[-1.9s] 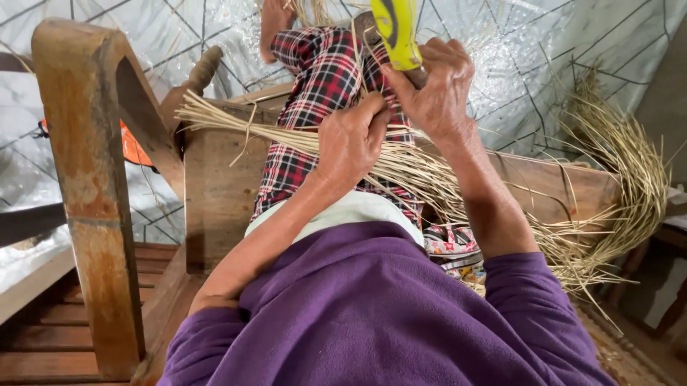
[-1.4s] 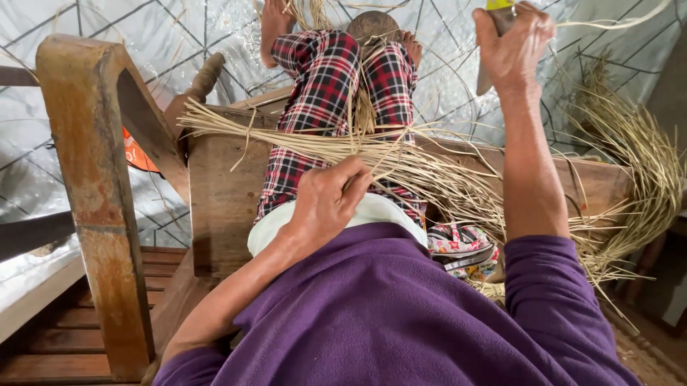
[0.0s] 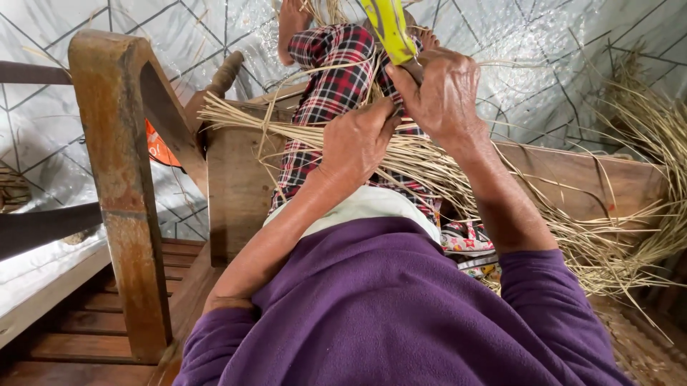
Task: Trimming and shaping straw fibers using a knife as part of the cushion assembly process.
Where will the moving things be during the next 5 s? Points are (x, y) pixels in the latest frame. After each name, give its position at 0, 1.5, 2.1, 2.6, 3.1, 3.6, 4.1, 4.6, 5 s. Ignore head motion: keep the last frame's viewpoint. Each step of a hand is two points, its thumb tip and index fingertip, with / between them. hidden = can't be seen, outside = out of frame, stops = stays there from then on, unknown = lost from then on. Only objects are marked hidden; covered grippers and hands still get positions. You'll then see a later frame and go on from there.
knife with yellow-green handle: (403, 56) (410, 95) (427, 94) (432, 82) (409, 93) (402, 94) (463, 74) (470, 85) (364, 94)
single long straw strand: (399, 107) (374, 67) (357, 65) (373, 98) (367, 86) (367, 85) (388, 110) (363, 102) (355, 118)
left hand: (399, 117)/(385, 120) (371, 57)/(383, 63) outside/(338, 11) (372, 124)/(365, 124) (361, 97)/(363, 102) (357, 93)/(364, 104) (364, 134)/(361, 128) (356, 113)/(356, 124) (351, 122)/(349, 136)
right hand: (392, 65)/(423, 70) (365, 120)/(368, 121) (383, 116)/(383, 116) (383, 100)/(388, 96) (369, 108)/(368, 111) (357, 119)/(364, 117) (417, 81)/(416, 81) (438, 80)/(429, 82) (347, 98)/(366, 111)

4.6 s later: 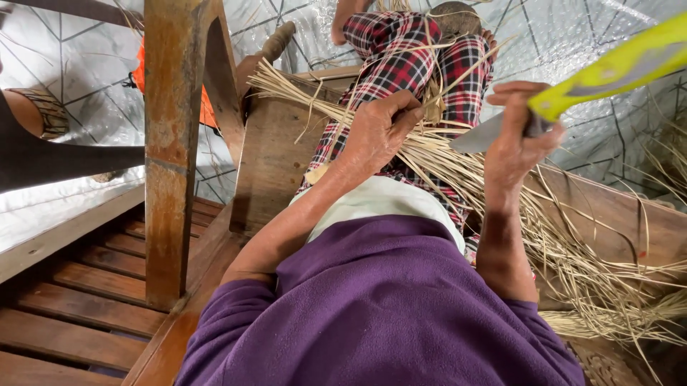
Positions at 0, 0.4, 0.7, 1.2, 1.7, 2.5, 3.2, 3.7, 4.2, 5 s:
knife with yellow-green handle: (553, 103) (437, 92) (455, 56) (539, 8) (623, 28) (675, 39) (663, 76) outside (547, 88) (590, 98)
single long straw strand: (432, 100) (421, 115) (434, 120) (438, 120) (386, 123) (499, 93) (498, 120) (470, 108) (479, 101) (482, 123)
left hand: (421, 110)/(418, 121) (416, 118)/(410, 132) (433, 144)/(418, 160) (365, 209)/(360, 220) (275, 173)/(274, 183) (486, 101)/(494, 100) (474, 130)/(470, 138) (462, 116)/(459, 121) (475, 105)/(470, 106) (472, 140)/(466, 142)
right hand: (519, 91)/(507, 91) (419, 93)/(433, 110) (438, 55)/(449, 84) (512, 0)/outside outside/(613, 31) (640, 18)/(646, 8) (601, 69)/(589, 79) (649, 47)/(638, 73) (476, 100)/(480, 107) (526, 98)/(525, 100)

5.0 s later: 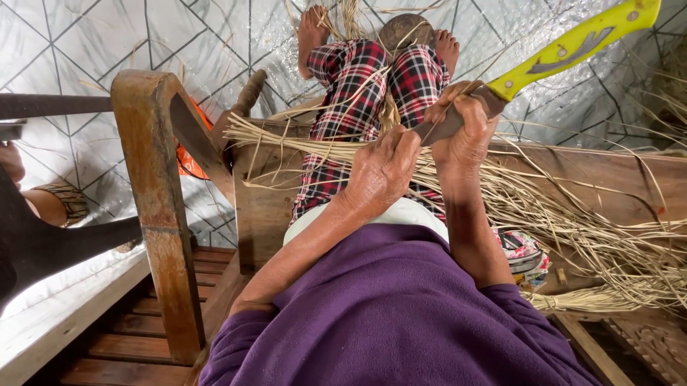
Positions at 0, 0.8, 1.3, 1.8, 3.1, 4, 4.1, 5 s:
knife with yellow-green handle: (510, 84) (577, 56) (595, 44) (411, 94) (416, 106) (417, 112) (415, 113) (408, 120)
single long straw strand: (421, 129) (416, 140) (337, 127) (383, 97) (379, 83) (384, 77) (381, 78) (378, 60)
left hand: (416, 145)/(411, 149) (364, 182)/(361, 193) (325, 157)/(326, 167) (379, 104)/(379, 106) (376, 98)/(378, 102) (382, 89)/(393, 74) (379, 90)/(390, 84) (373, 63)/(382, 70)
right hand: (454, 97)/(454, 99) (522, 61)/(523, 59) (631, 5)/(606, 21) (374, 122)/(375, 128) (378, 133)/(376, 140) (378, 135)/(379, 140) (375, 136)/(372, 151) (370, 143)/(370, 169)

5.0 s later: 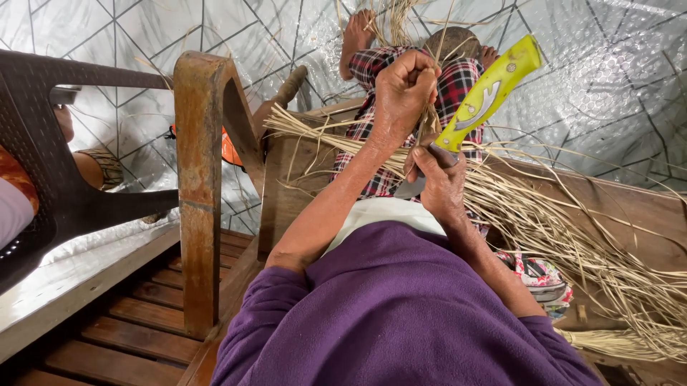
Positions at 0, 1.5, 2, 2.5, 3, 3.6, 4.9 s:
knife with yellow-green handle: (456, 131) (484, 142) (500, 126) (608, 95) (518, 93) (499, 112) (421, 108)
single long straw strand: (436, 70) (462, 101) (437, 118) (408, 137) (408, 113) (425, 113) (407, 124)
left hand: (429, 72)/(438, 79) (455, 78)/(462, 90) (435, 108)/(432, 126) (391, 145)/(395, 148) (395, 119)/(395, 127) (410, 121)/(406, 127) (410, 130)/(403, 129)
right hand: (415, 149)/(410, 174) (433, 150)/(431, 160) (451, 128)/(451, 132) (548, 83)/(561, 88) (491, 98)/(473, 119) (469, 112)/(458, 106) (405, 107)/(420, 107)

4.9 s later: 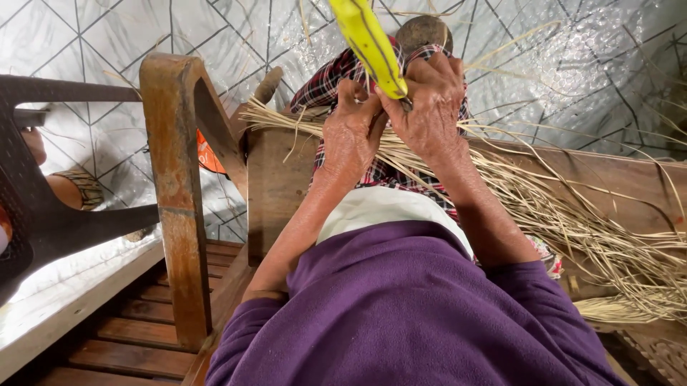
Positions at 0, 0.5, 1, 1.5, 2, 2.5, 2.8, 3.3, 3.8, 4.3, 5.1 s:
knife with yellow-green handle: (392, 84) (401, 67) outside outside (397, 50) (532, 1) (496, 26) (423, 77) (428, 83) (421, 94) (418, 108)
single long straw strand: (381, 102) (392, 100) (394, 122) (349, 79) (387, 84) (374, 127) (320, 103) (383, 78) (387, 82) (382, 88) (379, 79)
left hand: (385, 109)/(378, 108) (387, 103)/(385, 105) (340, 170)/(334, 182) (267, 133)/(271, 110) (393, 92)/(395, 99) (334, 149)/(333, 165) (305, 123)/(317, 136) (382, 82)/(393, 83) (389, 88)/(393, 75) (383, 90)/(391, 85) (379, 81)/(379, 96)
right hand: (375, 83)/(392, 84) (383, 67)/(398, 70) outside/(506, 1) (479, 2)/(491, 25) (382, 58)/(398, 64) outside/(517, 19) unknown

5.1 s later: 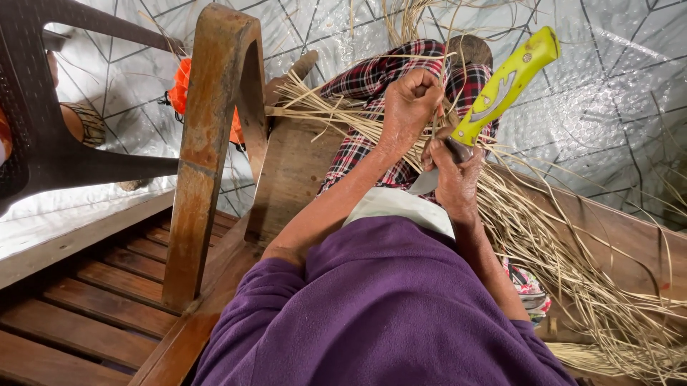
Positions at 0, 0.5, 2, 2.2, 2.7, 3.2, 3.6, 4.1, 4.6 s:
knife with yellow-green handle: (472, 123) (480, 132) (475, 153) (495, 147) (523, 132) (536, 136) (562, 134) (604, 121) (634, 112)
single long straw strand: (441, 86) (452, 86) (457, 96) (478, 102) (471, 127) (481, 135) (478, 137) (473, 136) (465, 132)
left hand: (440, 88)/(436, 102) (453, 85)/(452, 95) outside/(477, 18) (495, 34)/(481, 48) (475, 134)/(460, 131) (480, 138)/(469, 138) (479, 145)/(470, 147) (439, 150)/(436, 151) (410, 155)/(395, 160)
right hand: (432, 141)/(433, 143) (442, 146)/(444, 143) (438, 164)/(435, 166) (452, 148)/(445, 160) (472, 132)/(485, 128) (481, 137)/(493, 132) (512, 132)/(510, 132) (552, 110)/(559, 112) (587, 96)/(594, 100)

